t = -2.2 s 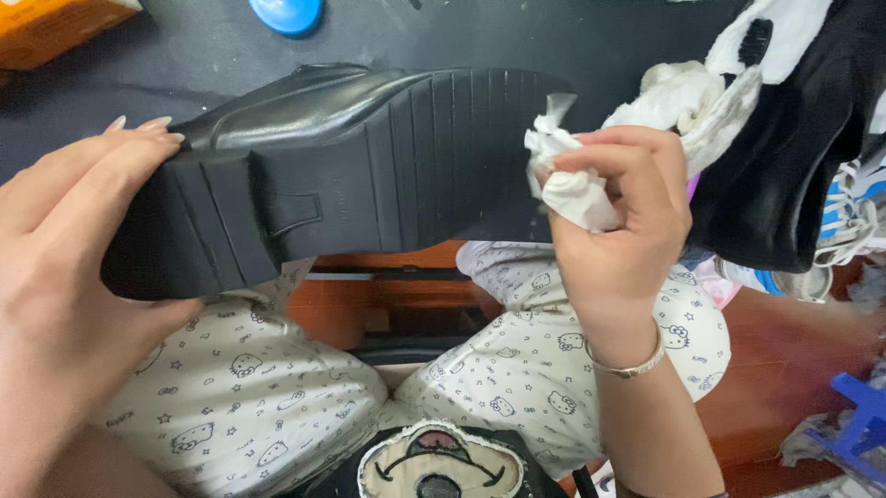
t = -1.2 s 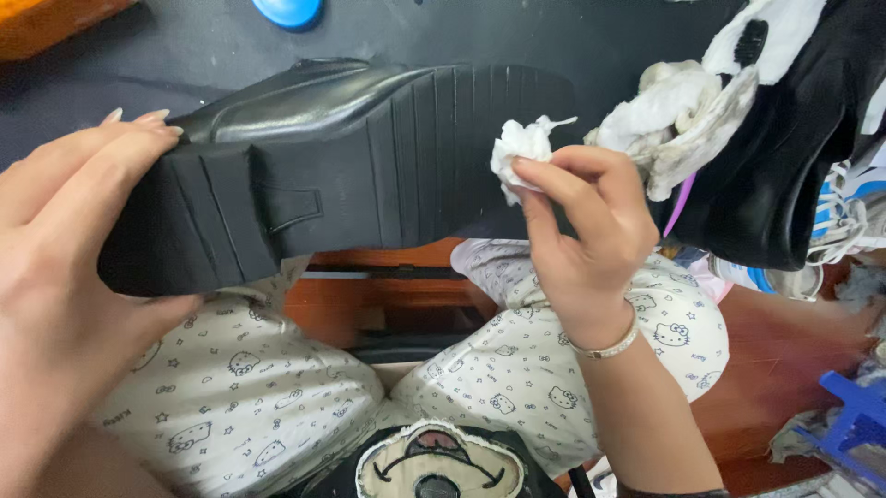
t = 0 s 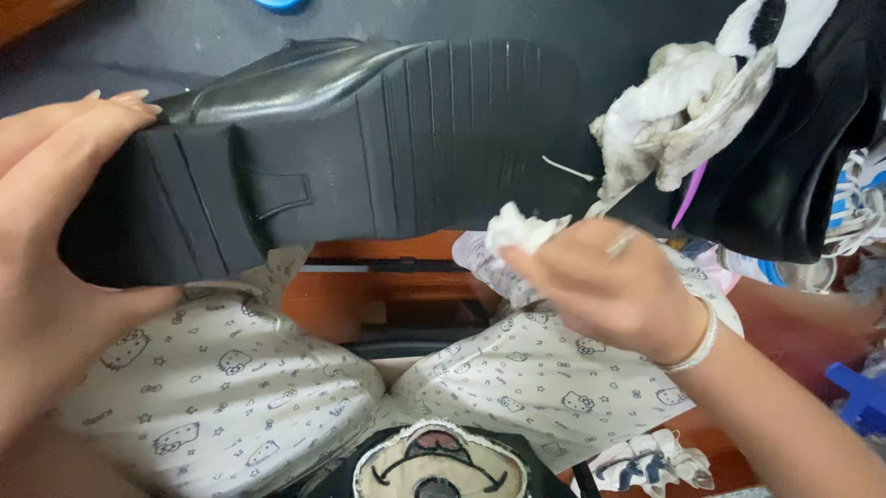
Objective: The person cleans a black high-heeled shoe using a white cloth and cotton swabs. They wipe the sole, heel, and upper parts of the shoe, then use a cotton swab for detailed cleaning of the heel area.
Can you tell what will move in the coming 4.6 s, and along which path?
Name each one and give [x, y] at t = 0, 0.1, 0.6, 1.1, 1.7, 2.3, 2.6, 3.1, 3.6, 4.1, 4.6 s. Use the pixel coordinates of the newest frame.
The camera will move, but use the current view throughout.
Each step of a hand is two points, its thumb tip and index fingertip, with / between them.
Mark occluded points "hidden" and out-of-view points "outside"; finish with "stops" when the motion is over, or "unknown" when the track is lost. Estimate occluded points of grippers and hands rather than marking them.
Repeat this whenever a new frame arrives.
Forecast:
black leather shoe: [318, 156] [318, 156] [285, 186] [286, 190] [283, 178] [285, 180] stops
crumpled white tissue: [521, 232] [533, 226] [525, 162] [506, 103] [449, 277] [497, 246] [537, 224] [542, 192] [536, 233] [560, 219] [550, 224]
left hand: [172, 276]/[142, 109] [177, 280]/[145, 111] [138, 283]/[117, 127] [137, 271]/[115, 131] [136, 289]/[113, 126] [149, 288]/[119, 125] [159, 291]/[123, 128] [160, 293]/[120, 133] [158, 291]/[122, 133] [161, 291]/[130, 133] [165, 295]/[133, 132]
right hand: [558, 282]/[510, 252] [548, 240]/[539, 234] [557, 167]/[552, 145] [515, 163]/[475, 122] [473, 314]/[447, 292] [539, 244]/[529, 221] [551, 203]/[539, 193] [564, 195]/[580, 161] [560, 195]/[595, 205] [562, 212]/[595, 216] [554, 202]/[575, 208]

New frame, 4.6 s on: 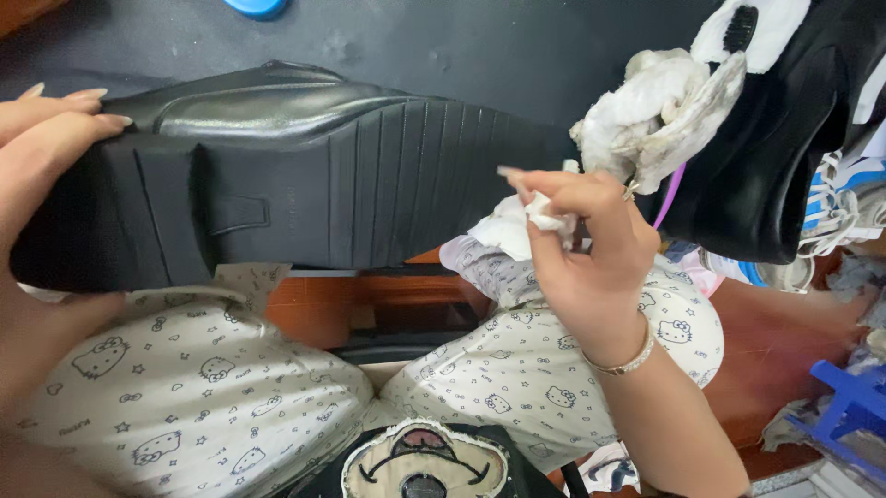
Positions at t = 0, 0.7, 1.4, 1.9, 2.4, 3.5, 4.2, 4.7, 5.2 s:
black leather shoe: [274, 180] [269, 181] [257, 183] [256, 175] [269, 173] [274, 178] [274, 164] [287, 171] [276, 165]
crumpled white tissue: [529, 221] [518, 167] [518, 112] [527, 71] [518, 99] [553, 89] [489, 227] [559, 71] [500, 206]
left hand: [147, 290]/[116, 125] [157, 278]/[123, 128] [112, 200]/[95, 146] [140, 289]/[117, 193] [135, 285]/[112, 101] [125, 292]/[104, 116] [113, 272]/[88, 111] [134, 283]/[105, 109] [127, 279]/[107, 111]
right hand: [533, 201]/[551, 205] [495, 189]/[540, 156] [499, 141]/[503, 123] [510, 135]/[489, 110] [504, 165]/[485, 147] [530, 156]/[517, 143] [488, 266]/[468, 255] [544, 144]/[532, 111] [497, 265]/[478, 251]

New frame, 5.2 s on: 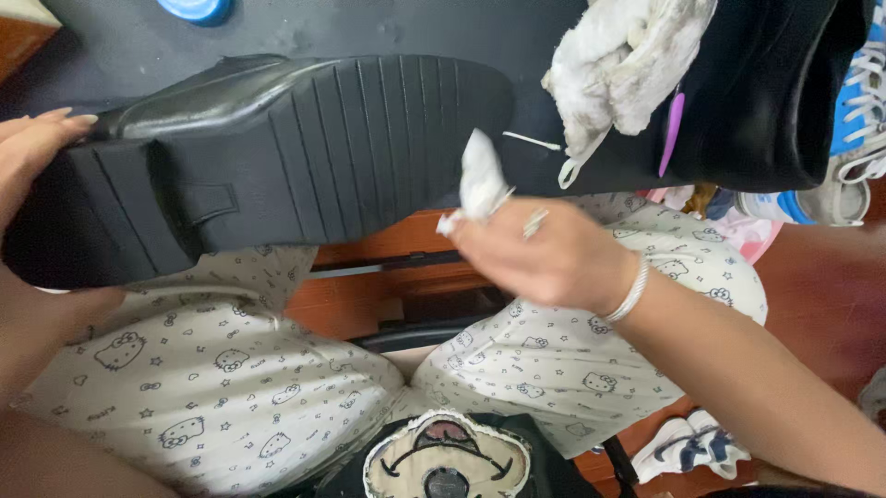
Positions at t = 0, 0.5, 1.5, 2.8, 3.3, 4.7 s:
black leather shoe: [259, 166] [265, 165] [257, 165] [233, 164] [229, 161] [344, 203]
crumpled white tissue: [479, 183] [421, 47] [394, 76] [326, 348] outside outside
left hand: [136, 283]/[89, 128] [125, 280]/[84, 123] [107, 278]/[68, 120] [115, 281]/outside [130, 263]/outside [262, 284]/[347, 282]
right hand: [482, 244]/[456, 231] [440, 91]/[418, 66] [428, 106]/[488, 98] [433, 250]/[452, 195] [727, 49]/outside [367, 214]/[391, 88]

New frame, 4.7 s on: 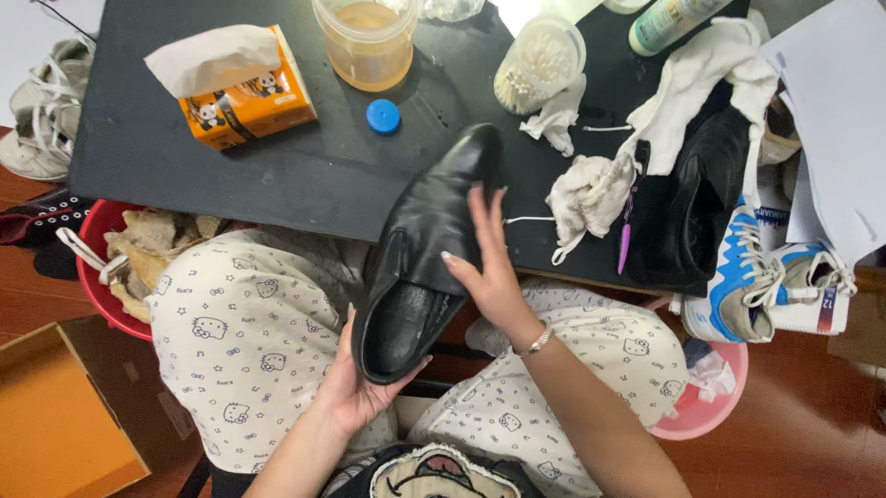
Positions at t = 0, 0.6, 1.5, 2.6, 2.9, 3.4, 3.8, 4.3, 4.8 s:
black leather shoe: [426, 253] [419, 255] [437, 203] [436, 201] [430, 190] [438, 204] [434, 209] [434, 206] [441, 208]
white tissue sheet: [212, 59] [212, 59] [212, 59] [397, 168] [494, 229] [540, 172] [457, 108] [451, 106] [498, 158]
left hand: [350, 306]/[406, 317] [352, 308]/[412, 315] [324, 327]/[393, 354] [373, 168]/[380, 172] [473, 308]/[467, 238] [442, 313]/[435, 272] [455, 308]/[462, 265] [453, 308]/[457, 260] [447, 297]/[449, 257]
right hand: [443, 259]/[473, 191] [413, 286]/[415, 219] [436, 250]/[435, 188] [424, 284]/[446, 183] [509, 225]/[496, 207] [551, 184]/[569, 145] [454, 176]/[449, 125] [442, 182]/[446, 123] [487, 214]/[482, 179]

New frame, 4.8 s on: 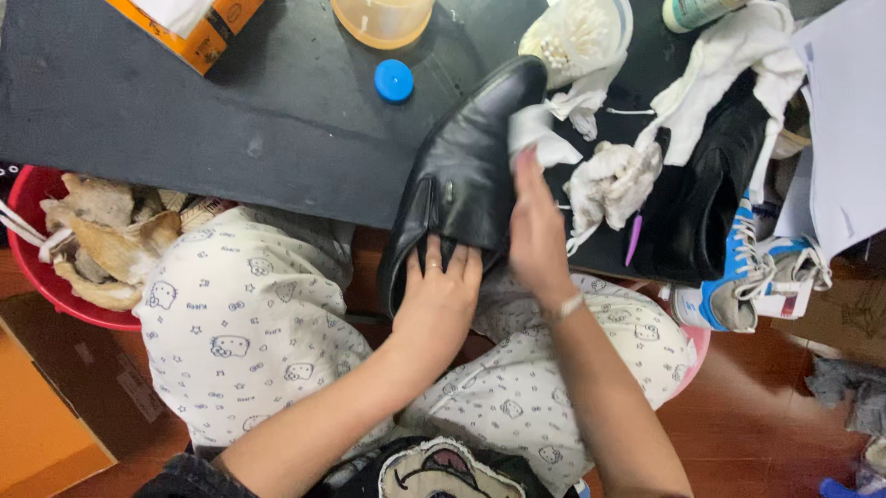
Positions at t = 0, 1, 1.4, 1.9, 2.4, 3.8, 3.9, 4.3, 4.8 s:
black leather shoe: [461, 187] [410, 167] [400, 195] [401, 162] [403, 190] [427, 241] [428, 240] [438, 236] [433, 230]
white tissue sheet: [540, 138] [408, 245] [431, 138] [391, 252] [433, 40] [532, 139] [535, 148] [464, 260] [531, 207]
left hand: [461, 285]/[467, 242] [363, 234]/[380, 225] [368, 226]/[377, 227] [357, 216]/[365, 225] [362, 227]/[366, 214] [390, 293]/[375, 286] [393, 293]/[377, 287] [397, 281]/[369, 300] [368, 221]/[391, 226]
right hand: [521, 202]/[512, 158] [402, 325]/[400, 267] [424, 215]/[427, 158] [398, 330]/[389, 272] [434, 70]/[435, 52] [544, 176]/[531, 146] [540, 194]/[526, 168] [469, 308]/[457, 283] [544, 233]/[542, 202]

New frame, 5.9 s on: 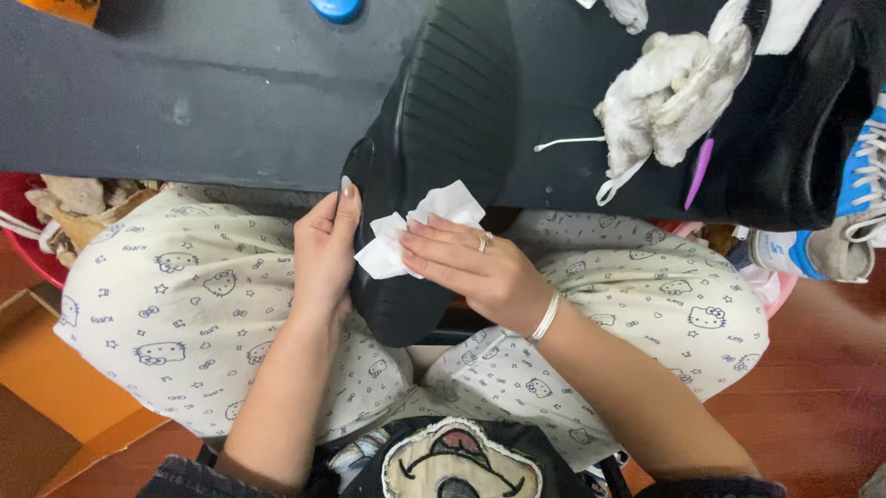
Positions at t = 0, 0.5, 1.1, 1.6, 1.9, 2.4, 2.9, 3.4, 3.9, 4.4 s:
black leather shoe: [432, 166] [422, 169] [424, 172] [420, 168] [411, 162] stops
white tissue sheet: [418, 228] [453, 174] [477, 17] [510, 90] [473, 98] [563, 99] [449, 124] [408, 88] [525, 43] [550, 32]
left hand: [351, 189]/[365, 215] [344, 188]/[371, 201] [347, 194]/[374, 203] [348, 185]/[375, 201] [347, 188]/[370, 201] [339, 181]/[366, 197] [345, 183]/[374, 199] [347, 194]/[372, 204] [344, 193]/[370, 211] [344, 198]/[369, 200]
right hand: [437, 264]/[409, 254] [471, 218]/[434, 197] [505, 67]/outside [553, 105]/[552, 48] [501, 146]/[480, 82] [552, 129]/[556, 67] [485, 155]/[468, 105] [422, 100]/[416, 43] [535, 49]/[527, 2] [572, 45]/[527, 3]

